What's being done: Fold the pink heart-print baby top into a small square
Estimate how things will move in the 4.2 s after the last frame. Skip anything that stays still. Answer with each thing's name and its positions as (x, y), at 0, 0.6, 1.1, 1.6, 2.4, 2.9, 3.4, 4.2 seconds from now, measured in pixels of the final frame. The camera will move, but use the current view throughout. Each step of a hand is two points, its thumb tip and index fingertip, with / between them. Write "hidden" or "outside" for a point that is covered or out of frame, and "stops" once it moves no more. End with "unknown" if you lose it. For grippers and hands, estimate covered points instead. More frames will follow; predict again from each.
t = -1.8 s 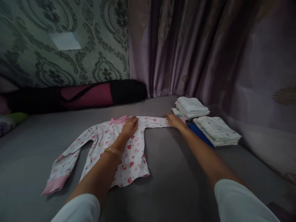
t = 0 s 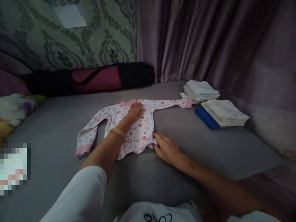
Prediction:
left hand: (144, 109)/(144, 105) (143, 109)/(142, 104) (140, 107)/(142, 104) (117, 107)/(117, 105) (88, 134)/(85, 134) (67, 133)/(72, 125) (71, 122)/(74, 126) (52, 122)/(50, 123)
right hand: (155, 144)/(153, 137) (165, 149)/(159, 138) (154, 123)/(153, 128) (142, 116)/(146, 109) (143, 116)/(146, 109) (143, 115)/(145, 112) (107, 107)/(106, 109) (105, 105)/(106, 105)

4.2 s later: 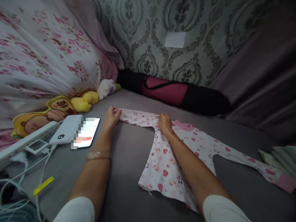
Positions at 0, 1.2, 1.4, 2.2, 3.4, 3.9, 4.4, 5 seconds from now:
pink heart-print baby top: (179, 154) (179, 155) (178, 153) (186, 160) stops
left hand: (121, 110)/(118, 110) (120, 114)/(121, 112) (120, 112)/(116, 107) (147, 189)/(139, 178) (147, 173)/(147, 163) (136, 175)/(147, 162) (136, 190)/(143, 178) (148, 164)/(145, 167)
right hand: (160, 117)/(160, 117) (154, 123)/(157, 117) (161, 121)/(162, 116) outside/(222, 208) (224, 213)/(218, 197) outside/(218, 197) outside (159, 135)/(158, 134)

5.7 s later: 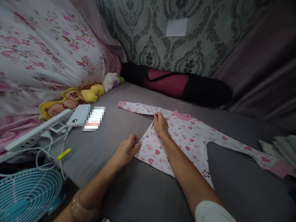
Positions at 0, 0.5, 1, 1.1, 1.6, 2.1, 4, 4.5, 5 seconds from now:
pink heart-print baby top: (179, 142) (178, 142) (177, 143) (177, 143) (174, 142) (179, 143) (172, 142) (177, 144) (183, 146)
left hand: (140, 144)/(139, 143) (138, 148)/(133, 151) (145, 147)/(144, 141) (158, 145)/(157, 140) (204, 140)/(210, 141) (207, 142)/(207, 136) (212, 140)/(205, 126) (216, 141)/(206, 126) (215, 140)/(204, 126)
right hand: (156, 116)/(154, 116) (150, 117)/(153, 117) (158, 121)/(157, 121) (179, 125)/(175, 126) (205, 177)/(211, 192) (211, 194)/(221, 214) outside unknown

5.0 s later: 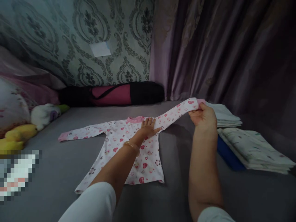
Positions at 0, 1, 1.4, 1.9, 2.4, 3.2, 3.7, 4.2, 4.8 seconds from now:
pink heart-print baby top: (132, 147) (132, 148) (133, 147) (136, 146) (139, 147) (130, 148) (132, 148) (126, 145) (126, 145)
left hand: (162, 128)/(155, 120) (162, 131)/(156, 118) (163, 131)/(157, 118) (114, 121)/(115, 116) (66, 132)/(65, 137) (114, 125)/(119, 121) (127, 119)/(128, 119) (130, 121)/(129, 115) (130, 137)/(131, 126)
right hand: (198, 103)/(201, 101) (201, 113)/(202, 108) (206, 116)/(207, 112) (149, 126)/(152, 121) (111, 129)/(115, 123) (129, 123)/(132, 116) (138, 119)/(138, 120) (139, 121)/(141, 114) (135, 135)/(134, 127)

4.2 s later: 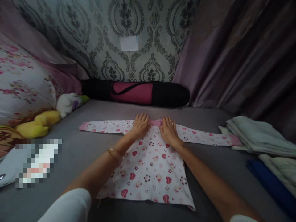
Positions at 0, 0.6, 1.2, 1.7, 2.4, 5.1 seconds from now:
left hand: (150, 124)/(149, 117) (151, 143)/(151, 130) (146, 157)/(148, 141) (147, 175)/(150, 152) (143, 181)/(149, 162) (101, 126)/(94, 126)
right hand: (160, 126)/(162, 118) (156, 141)/(154, 132) (157, 156)/(153, 143) (157, 171)/(150, 156) (154, 200)/(146, 178) (230, 139)/(227, 135)

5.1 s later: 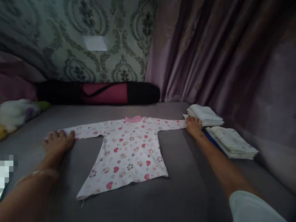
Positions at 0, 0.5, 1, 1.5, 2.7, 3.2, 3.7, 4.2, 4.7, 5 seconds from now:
left hand: (72, 132)/(63, 134) (73, 132)/(62, 134) (83, 121)/(76, 120) (172, 102)/(171, 108) (128, 117)/(125, 118) (124, 118)/(121, 117) (119, 123)/(114, 120) (114, 123)/(115, 119) (116, 121)/(119, 121) (141, 129)/(143, 124)
right hand: (188, 122)/(187, 119) (188, 120)/(188, 119) (178, 109)/(179, 108) (168, 106)/(167, 106) (147, 133)/(146, 133) (148, 130)/(147, 129) (152, 122)/(151, 117) (148, 126)/(149, 119) (149, 126)/(149, 119) (142, 128)/(142, 121)

